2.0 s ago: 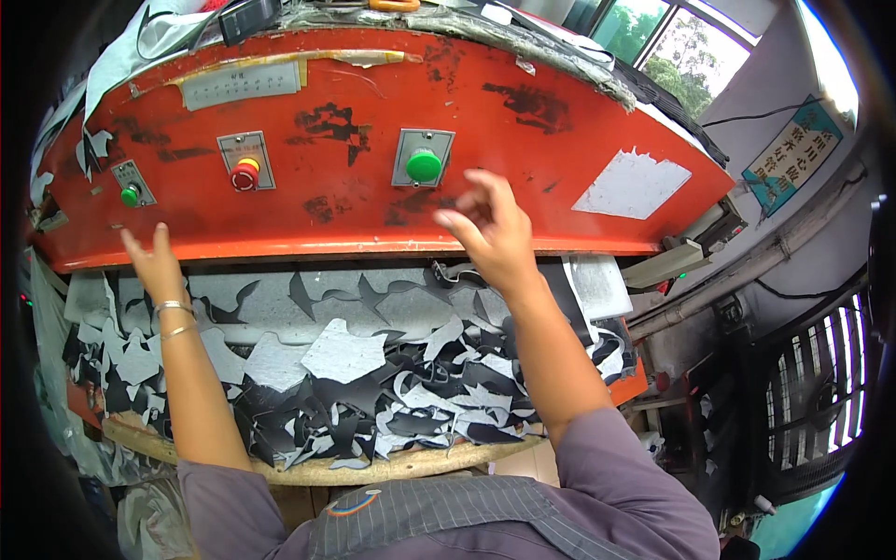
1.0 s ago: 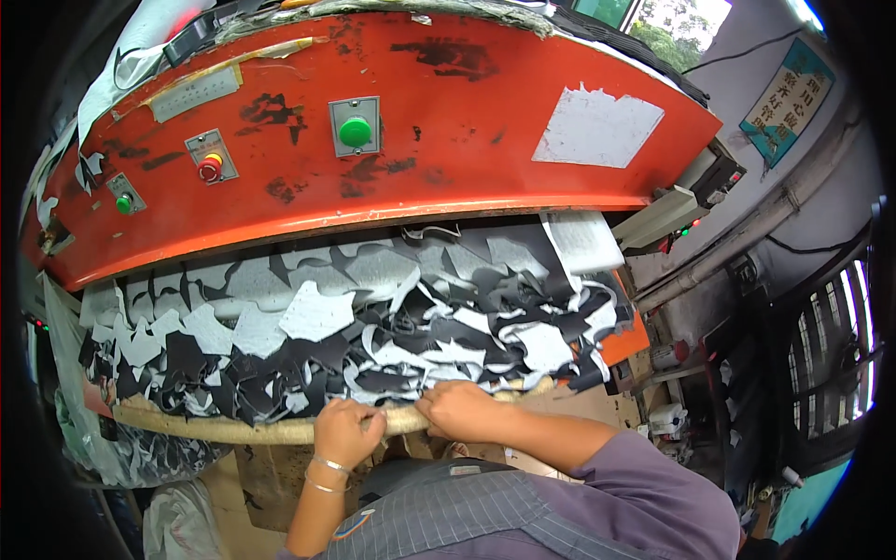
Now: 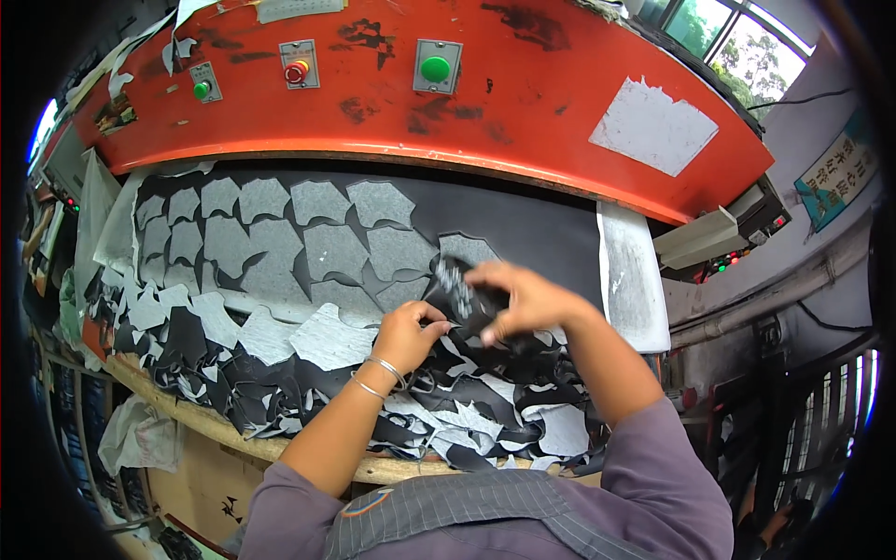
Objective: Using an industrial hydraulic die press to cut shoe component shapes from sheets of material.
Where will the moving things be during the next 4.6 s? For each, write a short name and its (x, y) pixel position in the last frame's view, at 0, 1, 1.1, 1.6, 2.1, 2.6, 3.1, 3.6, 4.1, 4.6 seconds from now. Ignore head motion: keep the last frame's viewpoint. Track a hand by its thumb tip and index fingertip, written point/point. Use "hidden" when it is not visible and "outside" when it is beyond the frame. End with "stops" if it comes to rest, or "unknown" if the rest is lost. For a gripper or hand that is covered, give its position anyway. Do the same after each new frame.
metal cutting die: (465, 297) (460, 200) (459, 197) hidden hidden hidden (447, 201) (476, 310) (512, 329) (546, 259)
sliding press table with white cutting board and wooden rail: (385, 273) (385, 273) (385, 273) (385, 273) (362, 287) (361, 277) (390, 264) stops
white-backed cut shoe piece: (445, 311) (410, 311) (410, 311) (410, 311) (410, 311) (384, 302) (271, 347) hidden hidden hidden
black cut shoe piece: hidden hidden hidden hidden hidden hidden hidden (440, 322) (457, 383) hidden
left hand: (444, 327)/(437, 318) (451, 266)/(432, 229) (451, 265)/(431, 227) (189, 153)/(158, 151) (313, 346)/(310, 335) (365, 317)/(345, 290) (270, 346)/(255, 326) (466, 359)/(426, 276) (437, 386)/(433, 384) (494, 333)/(495, 300)
right hand: (487, 346)/(466, 285) (482, 243)/(493, 195) (481, 241)/(493, 191) (408, 165)/(454, 128) (422, 486)/(441, 450) (436, 479)/(439, 455) (458, 246)/(464, 195) (476, 344)/(459, 326) (517, 375)/(507, 342) (552, 296)/(560, 256)

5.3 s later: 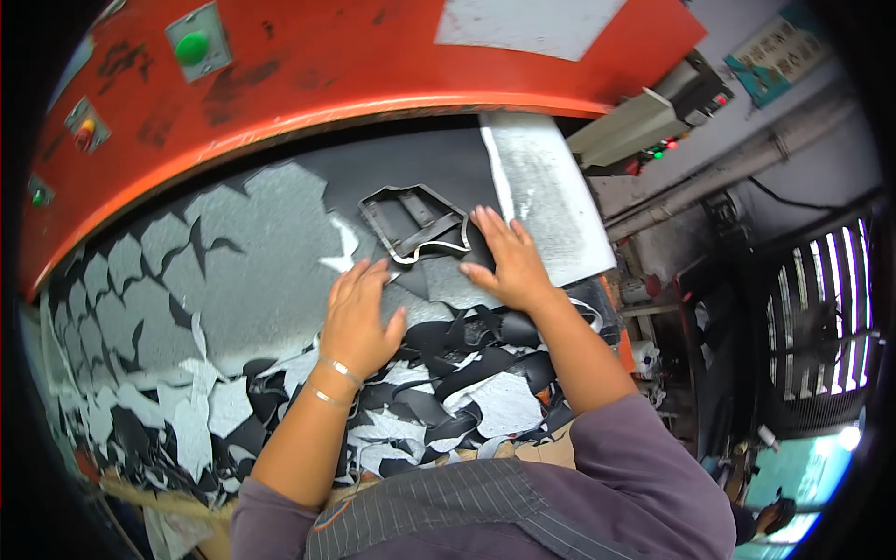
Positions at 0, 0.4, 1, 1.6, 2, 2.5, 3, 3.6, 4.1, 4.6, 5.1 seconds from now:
metal cutting die: (414, 223) (414, 223) (472, 208) (474, 205) (471, 205) (468, 214) (468, 214) (468, 214) (468, 214) (536, 226) (416, 242)
sliding press table with white cutting board and wooden rail: (301, 273) (301, 273) (301, 273) (301, 273) (301, 273) (266, 281) (218, 480) (273, 336) (284, 280) (294, 270) (294, 270)
left hand: (397, 313)/(387, 278) (379, 340)/(371, 324) (426, 267)/(412, 220) (431, 259)/(421, 195) (430, 259)/(422, 197) (413, 273)/(395, 215) unknown
right hand: (465, 267)/(479, 213) (480, 279)/(503, 217) (481, 259)/(517, 205) (488, 266)/(522, 226) (488, 268)/(521, 228) (489, 278)/(531, 237) (113, 368)/(109, 304) (407, 480)/(400, 465) (449, 345)/(465, 284) (533, 273)/(525, 237) (405, 265)/(426, 247)

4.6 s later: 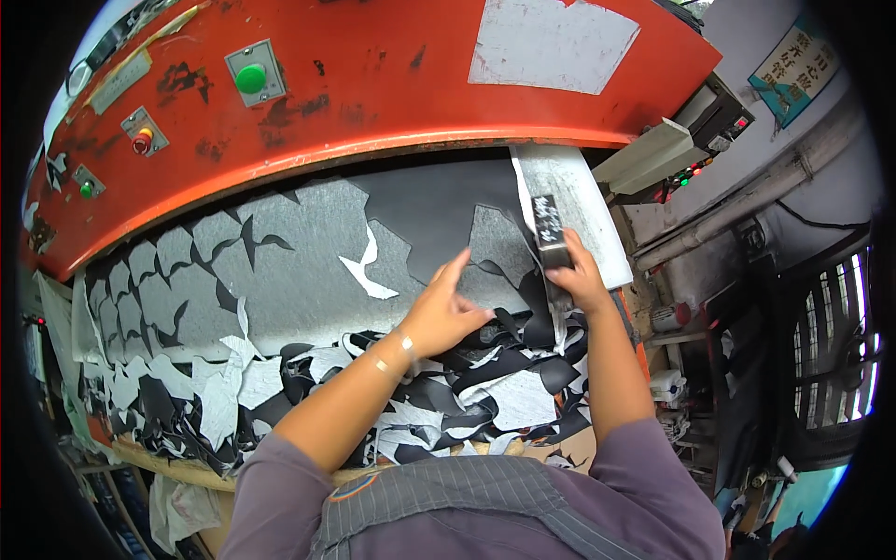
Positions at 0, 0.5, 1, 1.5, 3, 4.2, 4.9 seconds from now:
metal cutting die: (550, 234) (446, 245) (439, 220) (441, 224) hidden hidden (448, 290)
sliding press table with white cutting board and wooden rail: (336, 277) (336, 277) (336, 277) (336, 277) (336, 277) (322, 250) (320, 275)
black perforated cut shoe piece: hidden (447, 387) (335, 415) stops
left hand: (492, 315)/(468, 257) (436, 411)/(420, 380) (387, 258)/(371, 209) (392, 256)/(384, 209) (82, 333)/(69, 310) (291, 457)/(285, 457) (448, 321)/(427, 260)
right hand: (547, 275)/(542, 245) (435, 262)/(455, 252) (455, 252)/(484, 203) (447, 278)/(492, 215) (189, 283)/(215, 257) (375, 455)/(375, 440) (453, 323)/(442, 300)

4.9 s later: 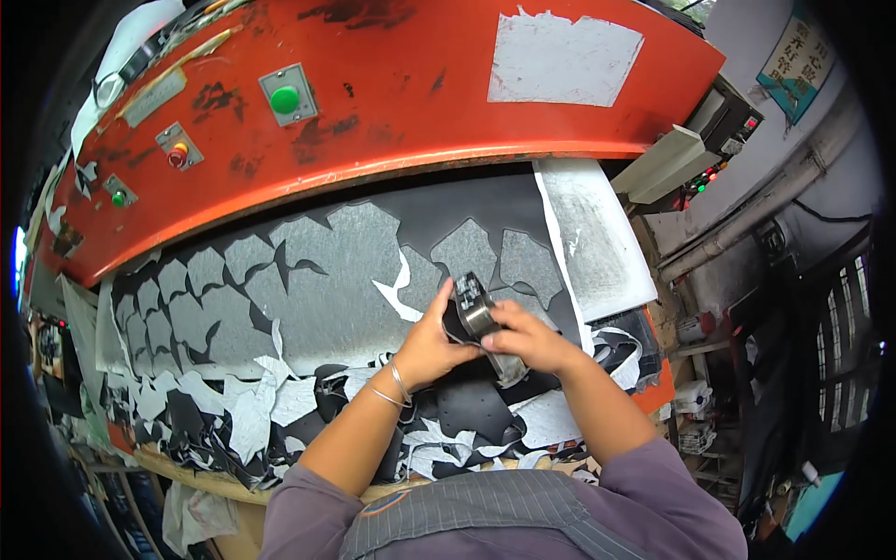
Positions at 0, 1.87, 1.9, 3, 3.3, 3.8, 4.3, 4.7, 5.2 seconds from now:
metal cutting die: (479, 315) (427, 222) (427, 222) (427, 222) (427, 222) (426, 212) (486, 333) (487, 304) (511, 195)
white-backed cut shoe piece: (455, 322) (476, 388) (476, 388) (476, 388) (476, 388) (476, 388) hidden hidden hidden
stack of black and white cut shoe pieces: hidden hidden hidden hidden hidden hidden (464, 344) (474, 345) (449, 371)
left hand: (479, 344)/(458, 287) (259, 250)/(236, 230) (226, 252)/(206, 239) (382, 478)/(375, 477) (367, 476)/(363, 479) (413, 332)/(407, 310) (493, 376)/(473, 319) (466, 329)/(459, 317) (428, 304)/(405, 269)
right hand: (484, 347)/(473, 324) (450, 238)/(462, 200) (430, 244)/(444, 208) (451, 482)/(443, 465) (455, 332)/(450, 286) (448, 240)/(434, 207) (504, 385)/(477, 355) (514, 339)/(489, 316) (517, 227)/(515, 196)

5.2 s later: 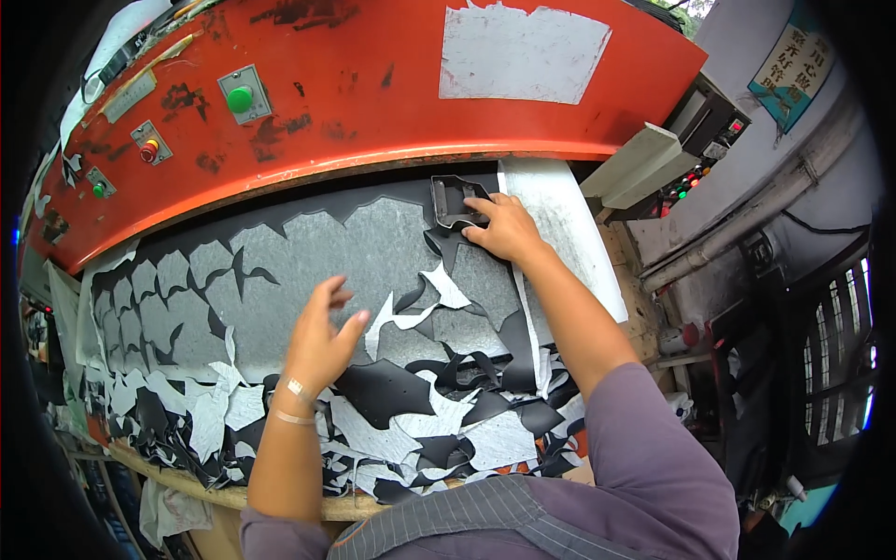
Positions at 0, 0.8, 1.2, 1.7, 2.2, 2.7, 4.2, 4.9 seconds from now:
metal cutting die: (461, 202) (461, 203) (451, 246) (456, 232) (460, 219) (463, 209) (430, 473) hidden
sliding press table with white cutting board and wooden rail: (343, 287) (343, 287) (343, 287) (343, 287) (316, 290) (312, 270) stops
stack of black and white cut shoe pieces: (385, 391) (385, 391) (385, 391) (385, 391) (385, 391) (388, 390) (245, 506) (228, 428)
left hand: (363, 320)/(340, 281) (428, 258)/(415, 214) (182, 258)/(166, 239) (109, 333)/(106, 313) (338, 489)/(333, 486) (377, 407)/(355, 365) (236, 518)/(206, 501) (232, 446)/(214, 414)
right hand: (469, 235)/(469, 201) (487, 252)/(509, 219) (414, 284)/(439, 242) (233, 364)/(256, 336) (396, 493)/(392, 477) (450, 278)/(468, 230) (454, 503)/(437, 472) (276, 452)/(259, 411)

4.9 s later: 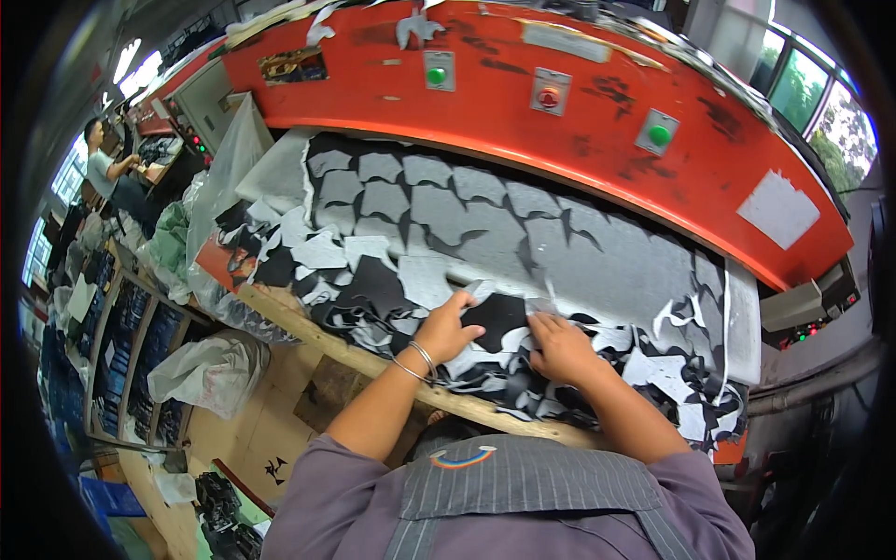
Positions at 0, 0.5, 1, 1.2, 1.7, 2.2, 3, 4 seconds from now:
stack of black and white cut shoe pieces: (494, 319) (401, 251) (250, 173) (247, 173) (389, 226) (634, 316) (653, 342) (423, 320)
black and white cut shoe piece: hidden hidden (495, 352) (559, 344) hidden hidden hidden hidden
dark gray cut shoe piece: hidden hidden hidden hidden (656, 344) (742, 335) hidden hidden
left hand: (482, 337)/(472, 302) (392, 264)/(376, 252) (236, 181)/(247, 191) (230, 179)/(229, 184) (365, 218)/(377, 201) (612, 319)/(617, 310) (607, 336)/(619, 315) (413, 334)/(408, 308)
right hand: (531, 359)/(535, 318) (556, 360)/(564, 351) (529, 375)/(520, 357) (584, 372)/(585, 357) (658, 340)/(667, 346) (750, 343)/(751, 333) (707, 326)/(717, 310) (600, 294)/(604, 288)

